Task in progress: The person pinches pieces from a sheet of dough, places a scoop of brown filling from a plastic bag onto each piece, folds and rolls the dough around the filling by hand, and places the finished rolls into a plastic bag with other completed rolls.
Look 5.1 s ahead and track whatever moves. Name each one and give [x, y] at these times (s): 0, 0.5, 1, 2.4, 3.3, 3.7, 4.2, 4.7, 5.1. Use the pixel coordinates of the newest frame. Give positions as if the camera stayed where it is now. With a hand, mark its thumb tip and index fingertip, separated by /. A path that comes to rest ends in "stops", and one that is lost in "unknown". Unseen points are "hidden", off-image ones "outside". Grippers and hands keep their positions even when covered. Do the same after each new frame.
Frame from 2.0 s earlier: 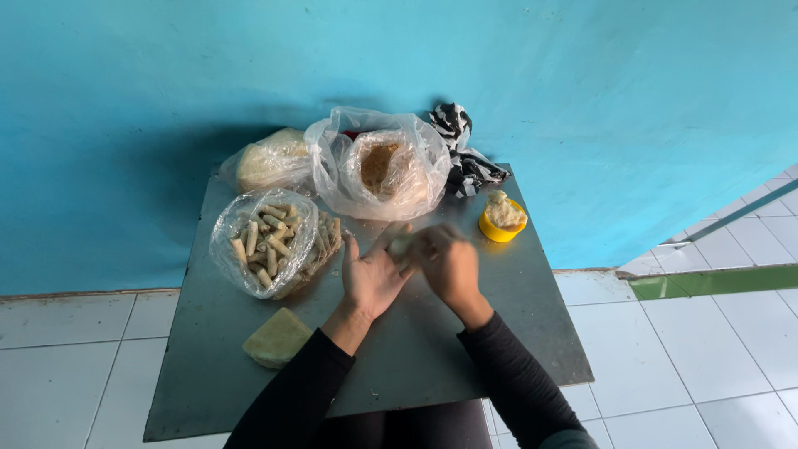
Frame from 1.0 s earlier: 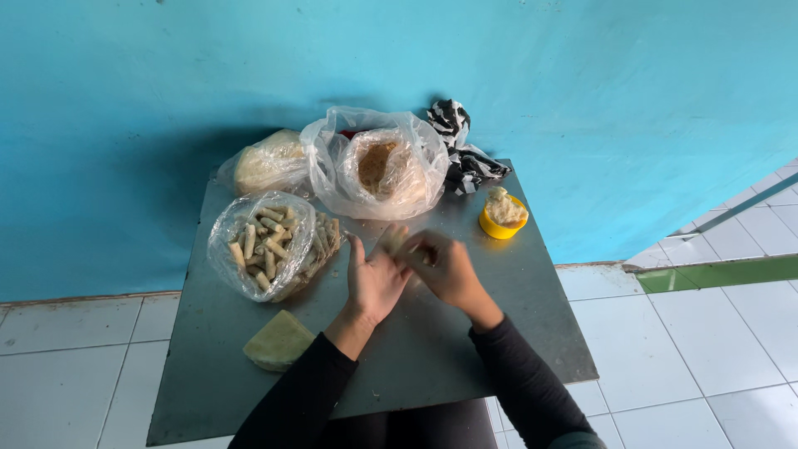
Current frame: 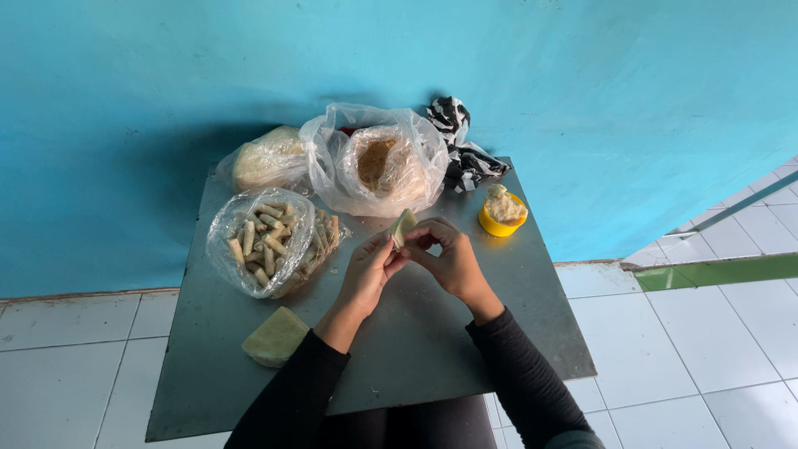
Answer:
thin stack of triangular dough sheets: [403, 229] [401, 233] [401, 235] [350, 286] [335, 292] stops
triangular dough wrapper: hidden hidden hidden [398, 264] [407, 264] [413, 264] [408, 267] [413, 269] [416, 267]
left hand: [387, 232]/[405, 232] [377, 228]/[407, 234] [398, 243]/[405, 239] [339, 288]/[325, 273] [397, 289]/[400, 287] [398, 292]/[404, 276] stops
right hand: [409, 250]/[410, 237] [409, 247]/[406, 236] [416, 235]/[412, 236] [399, 272]/[395, 266] [428, 256]/[410, 235] [427, 262]/[409, 242] [437, 265]/[425, 244] [440, 273]/[406, 254] [445, 271]/[413, 257]

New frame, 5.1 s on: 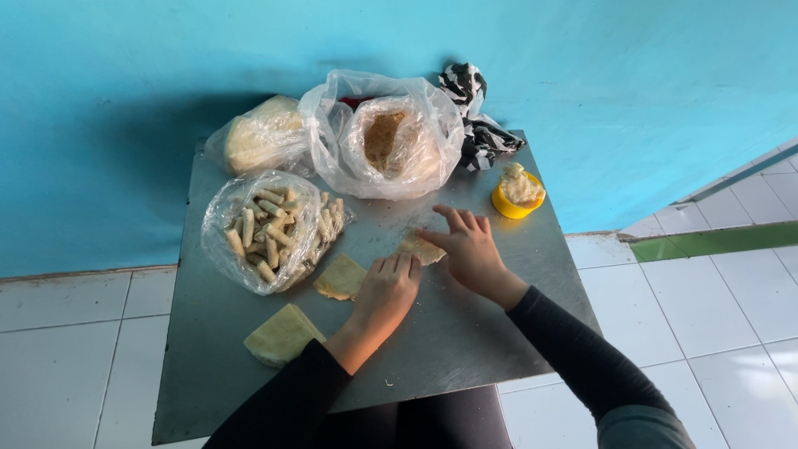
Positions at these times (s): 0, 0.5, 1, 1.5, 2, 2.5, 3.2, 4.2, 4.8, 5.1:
small clear plastic spoon: hidden hidden hidden hidden hidden hidden [385, 145] [435, 241] [427, 260] [444, 257]
left hand: [406, 277]/[412, 256] [403, 276]/[410, 257] [404, 277]/[411, 256] [407, 280]/[413, 264] [407, 260]/[391, 253] [406, 260]/[395, 250] [407, 252]/[398, 250] [402, 246]/[396, 238] stops
right hand: [451, 252]/[418, 237] [543, 221]/[518, 189] [451, 251]/[425, 231] [441, 250]/[414, 231] [444, 199]/[428, 184] [379, 164]/[375, 154] [392, 134]/[390, 132] [474, 235]/[460, 235] [445, 285]/[436, 274] [465, 282]/[459, 270]

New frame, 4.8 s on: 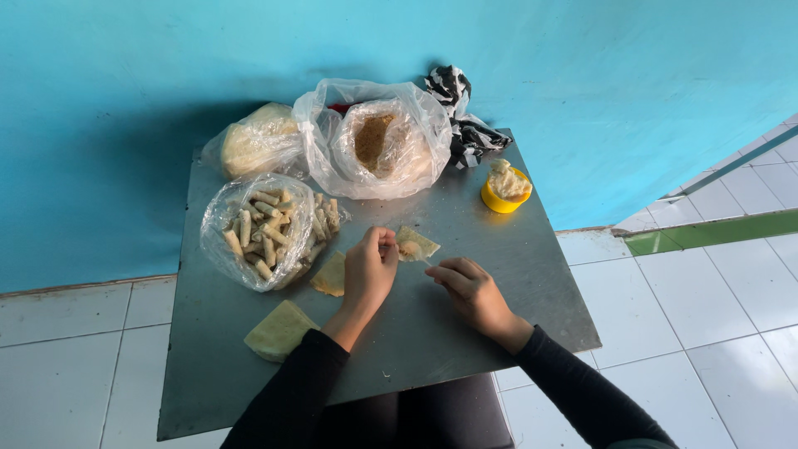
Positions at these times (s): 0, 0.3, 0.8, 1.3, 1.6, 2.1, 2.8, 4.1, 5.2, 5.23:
triangular dough wrapper: [415, 246] [417, 245] [418, 247] [413, 244] [410, 243] [404, 238] [402, 240] [399, 233] [396, 225] [396, 225]
small clear plastic spoon: [421, 258] [438, 255] [388, 153] hidden hidden hidden hidden hidden hidden hidden
left hand: [395, 244]/[390, 236] [393, 246]/[395, 236] [403, 247]/[403, 240] [400, 256]/[404, 251] [401, 260]/[404, 250] [394, 253]/[399, 248] [400, 233]/[397, 229] [401, 237]/[389, 237] [387, 204]/[377, 202] [386, 207]/[378, 204]
right hand: [440, 281]/[431, 271] [460, 278]/[453, 267] [391, 180]/[391, 138] [436, 251]/[438, 244] [424, 247]/[426, 234] [410, 257]/[405, 245] [408, 234]/[402, 230] [408, 242]/[410, 233] [415, 204]/[408, 193] [420, 208]/[408, 197]

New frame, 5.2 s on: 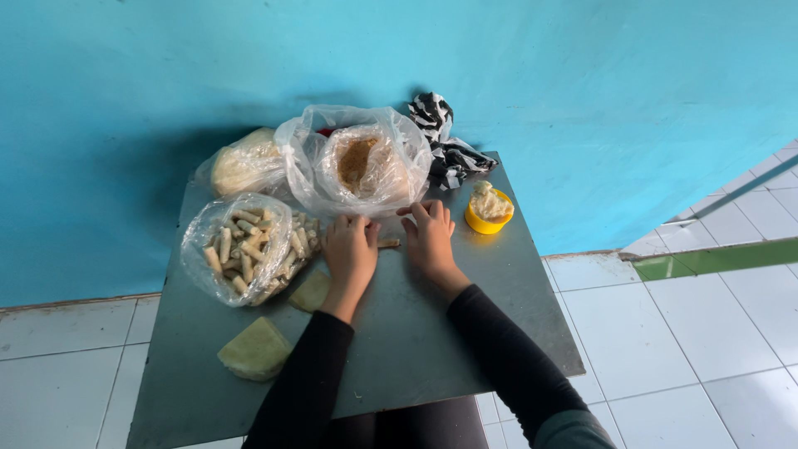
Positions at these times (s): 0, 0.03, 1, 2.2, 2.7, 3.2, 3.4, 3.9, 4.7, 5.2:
thin stack of triangular dough sheets: [309, 292] [309, 292] [309, 292] [309, 292] [308, 299] [331, 294] [331, 297] [325, 295] [314, 290] [314, 290]
triangular dough wrapper: hidden hidden hidden hidden hidden [331, 278] [337, 270] [400, 259] [400, 262] [396, 266]
left hand: [379, 224]/[369, 222] [378, 226]/[369, 224] [273, 237]/[247, 228] [220, 226]/[186, 210] [294, 300]/[290, 290] [325, 288]/[313, 283] [326, 292]/[314, 283] [355, 275]/[346, 271] [390, 271]/[380, 266] [390, 273]/[375, 258]
right hand: [406, 224]/[399, 213] [411, 228]/[399, 217] [419, 222]/[408, 213] [408, 228]/[400, 218] [315, 314]/[304, 282] [341, 265]/[333, 255] [346, 253]/[341, 242] [412, 256]/[401, 239] [418, 266]/[410, 244] [413, 264]/[409, 244]

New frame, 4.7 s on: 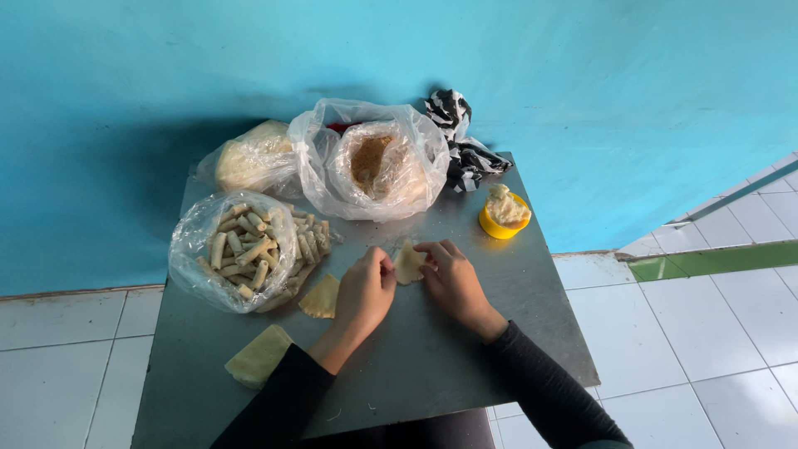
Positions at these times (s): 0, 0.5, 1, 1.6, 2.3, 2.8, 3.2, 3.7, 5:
yellowish triangular dough piece: hidden hidden hidden [395, 264] [350, 286] [310, 306] stops
left hand: [396, 272]/[386, 266] [397, 274]/[382, 258] [400, 273]/[391, 260] [397, 266]/[391, 249] [326, 277]/[320, 261] [385, 269]/[378, 257] [387, 274]/[382, 265] [388, 285]/[395, 273] [387, 285]/[396, 273]
right hand: [425, 268]/[418, 245] [420, 266]/[417, 244] [417, 265]/[408, 243] [419, 257]/[411, 238] [412, 259]/[406, 239] [503, 231]/[506, 198] [524, 238]/[498, 208] [439, 264]/[416, 245] [445, 268]/[415, 254]

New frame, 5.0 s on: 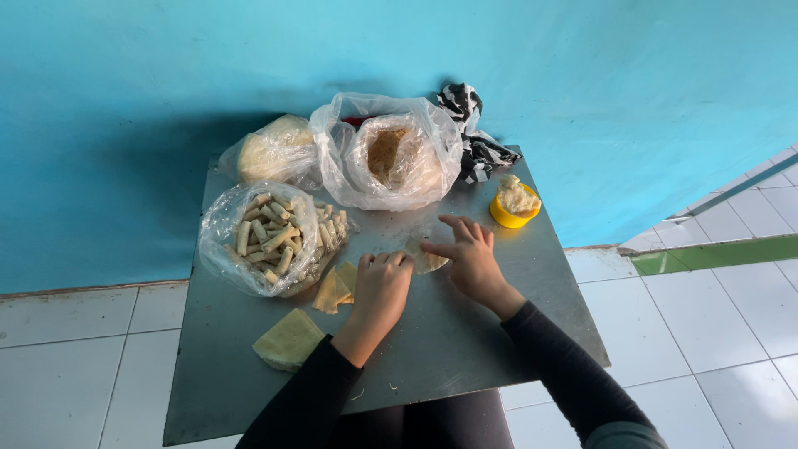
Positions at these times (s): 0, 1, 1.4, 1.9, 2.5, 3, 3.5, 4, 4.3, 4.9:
small clear plastic spoon: hidden hidden hidden [396, 164] [400, 165] [400, 164] [433, 228] [439, 259] [440, 261] [400, 157]
left hand: [399, 277]/[407, 265] [409, 265]/[397, 259] [414, 267]/[403, 260] [416, 257]/[414, 248] [412, 258]/[407, 247] [413, 258]/[408, 247] [408, 256]/[401, 246] [402, 256]/[397, 246] [396, 257]/[398, 244] [409, 259]/[410, 239]
right hand: [455, 260]/[425, 246] [394, 194]/[380, 178] [389, 152]/[391, 148] [412, 151]/[403, 152] [422, 158]/[412, 158] [429, 158]/[415, 158] [479, 221]/[462, 223] [470, 256]/[455, 256] [476, 265]/[465, 264] [422, 175]/[418, 148]

